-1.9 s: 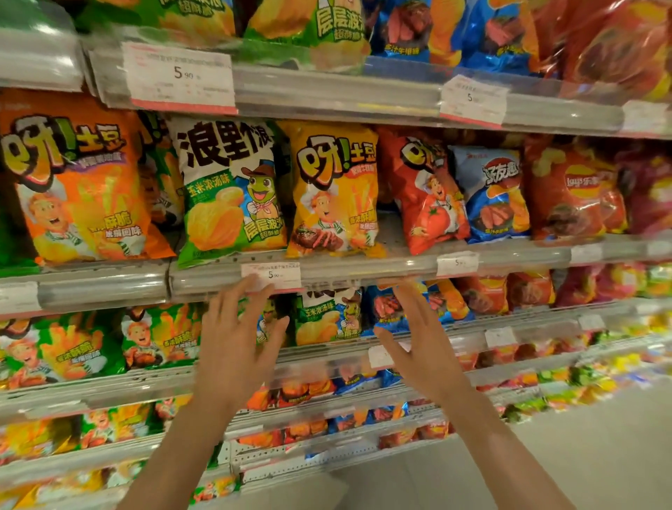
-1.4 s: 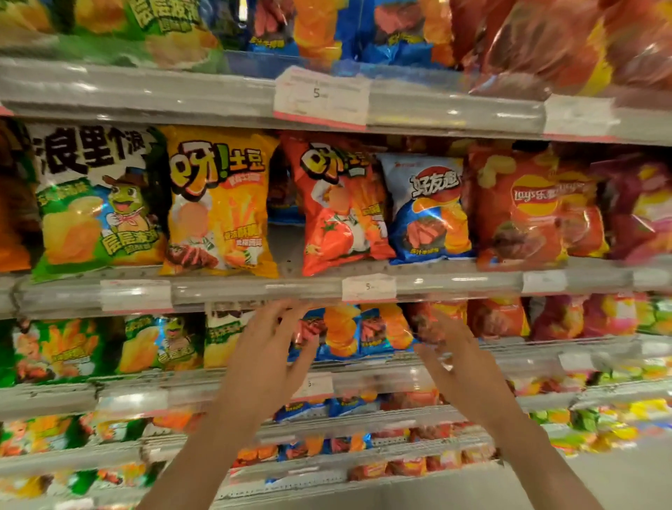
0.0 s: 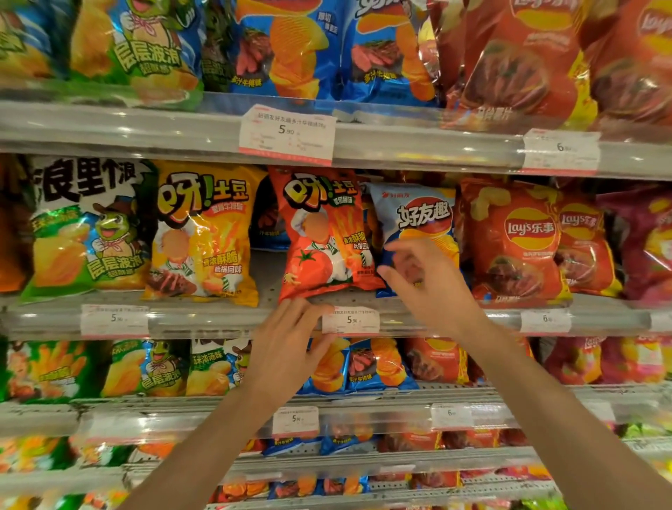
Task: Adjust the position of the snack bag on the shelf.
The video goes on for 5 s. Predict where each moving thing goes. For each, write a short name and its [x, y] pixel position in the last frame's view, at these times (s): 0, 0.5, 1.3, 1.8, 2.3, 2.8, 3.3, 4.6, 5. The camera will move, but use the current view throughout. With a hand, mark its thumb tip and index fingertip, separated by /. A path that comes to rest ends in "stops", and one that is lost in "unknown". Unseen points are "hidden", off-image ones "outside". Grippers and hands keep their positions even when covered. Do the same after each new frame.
left hand: [332, 337]/[325, 312] [329, 337]/[325, 310] [329, 337]/[326, 311] [330, 335]/[327, 311] [333, 333]/[329, 310] [333, 333]/[328, 310] [333, 334]/[328, 311] [300, 249]/[287, 211] [307, 239]/[289, 204]
right hand: [381, 269]/[386, 245] [333, 249]/[364, 199] [316, 260]/[352, 209] [416, 254]/[446, 223] [401, 251]/[440, 211] [397, 289]/[420, 224] [390, 285]/[416, 221] [362, 256]/[399, 218] [341, 233]/[353, 231]

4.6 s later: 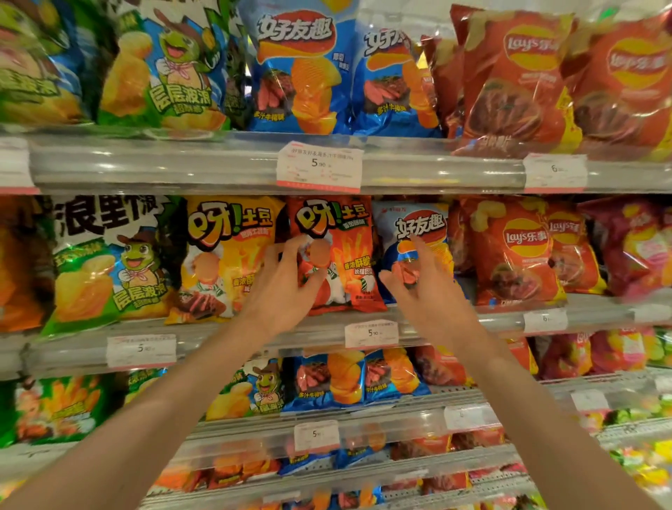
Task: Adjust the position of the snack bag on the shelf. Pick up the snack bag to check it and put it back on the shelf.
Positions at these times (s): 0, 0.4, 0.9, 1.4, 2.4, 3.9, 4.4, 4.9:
red tomato potato-stick bag: [336, 253] [336, 253] [365, 260] [318, 295] outside hidden hidden hidden
left hand: [324, 269]/[308, 233] [327, 258]/[306, 226] [353, 263]/[324, 222] [307, 322]/[276, 266] unknown
right hand: [384, 272]/[413, 235] [358, 251]/[366, 248] [391, 253]/[389, 248] [356, 302]/[355, 298] outside unknown

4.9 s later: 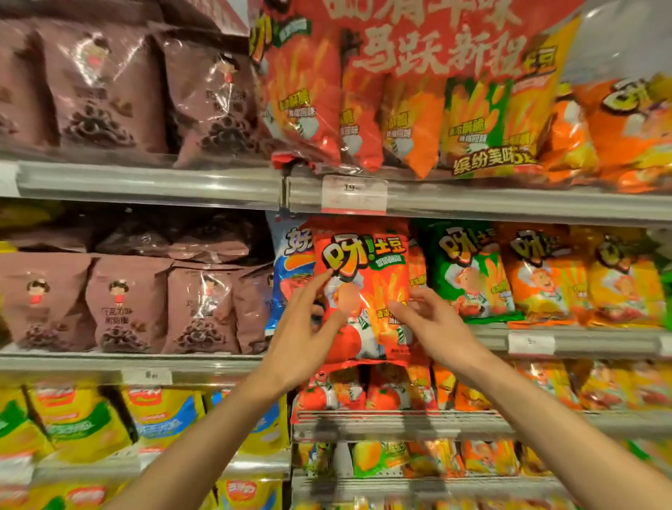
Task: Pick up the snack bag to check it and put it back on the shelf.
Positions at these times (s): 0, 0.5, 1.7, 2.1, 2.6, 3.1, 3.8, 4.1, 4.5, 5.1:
red tomato potato-stick bag: [364, 292] [414, 282] [340, 268] [316, 266] [319, 265] [319, 266] [319, 266] [319, 266] [319, 266] hidden
blue steak chip bag: [293, 268] [314, 267] [229, 285] [218, 303] [232, 305] [249, 307] [333, 438] [450, 486] outside outside
left hand: [350, 306]/[335, 270] [304, 280]/[272, 250] [202, 290]/[185, 270] [186, 308]/[174, 289] [203, 308]/[192, 289] [219, 312]/[207, 289] [300, 457]/[300, 416] [419, 503]/[419, 474] outside outside
right hand: [390, 302]/[396, 296] [440, 282]/[451, 278] [363, 250]/[375, 250] [330, 267]/[352, 241] [310, 293]/[319, 255] [366, 294]/[378, 265] [366, 456]/[365, 430] outside/[477, 480] outside outside

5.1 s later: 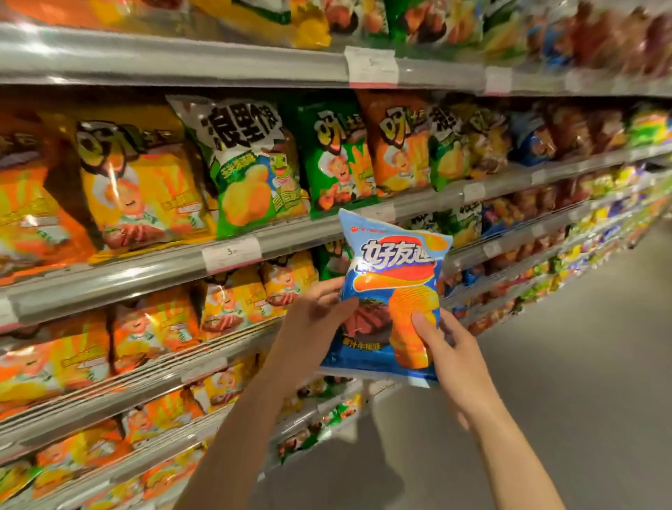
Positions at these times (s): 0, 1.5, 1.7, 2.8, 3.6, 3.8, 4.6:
blue steak chip bag: [391, 298] [545, 145] [536, 134] [515, 142] stops
left hand: [355, 300]/[363, 286] [550, 139]/[537, 129] [540, 127]/[524, 113] [536, 144]/[532, 122] [543, 146]/[530, 129] [554, 166]/[542, 152] [496, 248]/[474, 236]
right hand: [413, 313]/[408, 303] [571, 140]/[554, 146] [557, 127]/[550, 133] [543, 147]/[534, 130] [553, 147]/[545, 134] [569, 166]/[558, 154] [557, 230]/[537, 229]

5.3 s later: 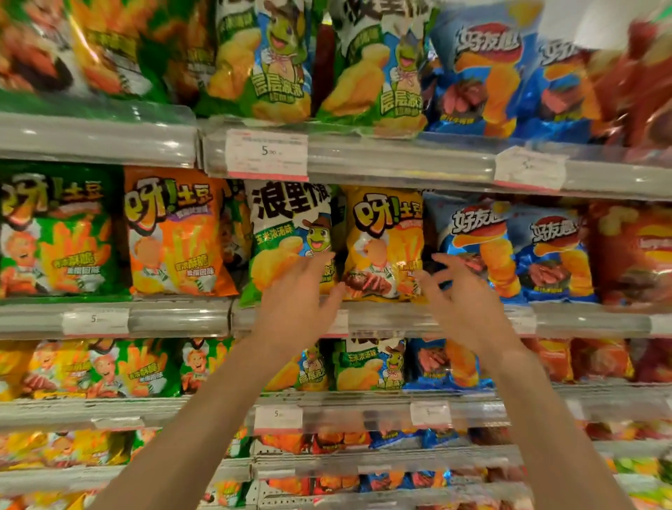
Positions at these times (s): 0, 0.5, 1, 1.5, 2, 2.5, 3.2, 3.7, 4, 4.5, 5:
yellow potato-stick bag: [384, 243] [390, 245] [403, 252] [340, 311] outside outside outside outside outside outside outside
left hand: [342, 280]/[332, 247] [377, 257]/[364, 228] [386, 262]/[370, 227] [306, 339]/[294, 292] outside outside outside outside outside outside outside
right hand: [417, 271]/[432, 256] [410, 248]/[416, 267] [430, 254]/[428, 258] [371, 329]/[371, 327] outside outside outside outside outside outside outside

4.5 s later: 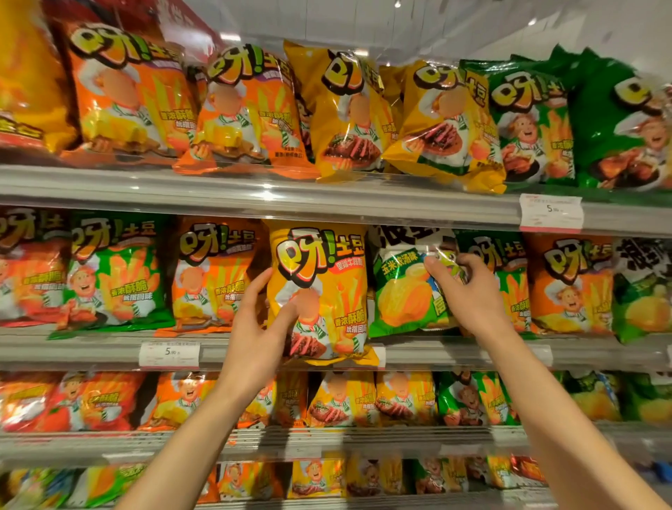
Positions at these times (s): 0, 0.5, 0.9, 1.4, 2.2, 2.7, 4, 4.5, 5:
yellow potato-stick bag: [320, 293] [397, 278] [403, 279] [395, 274] [395, 274] [395, 274] [395, 274] hidden hidden
green and white corn chip bag: [414, 282] [505, 327] [505, 336] [433, 369] [655, 506] outside outside outside outside
left hand: [297, 298]/[275, 263] [386, 277]/[360, 251] [401, 280]/[373, 257] [411, 367]/[397, 333] [659, 506]/[619, 468] outside outside outside/[666, 260] outside
right hand: [430, 256]/[452, 254] [536, 319]/[558, 312] [538, 330]/[554, 326] [456, 368]/[467, 358] outside outside outside outside outside

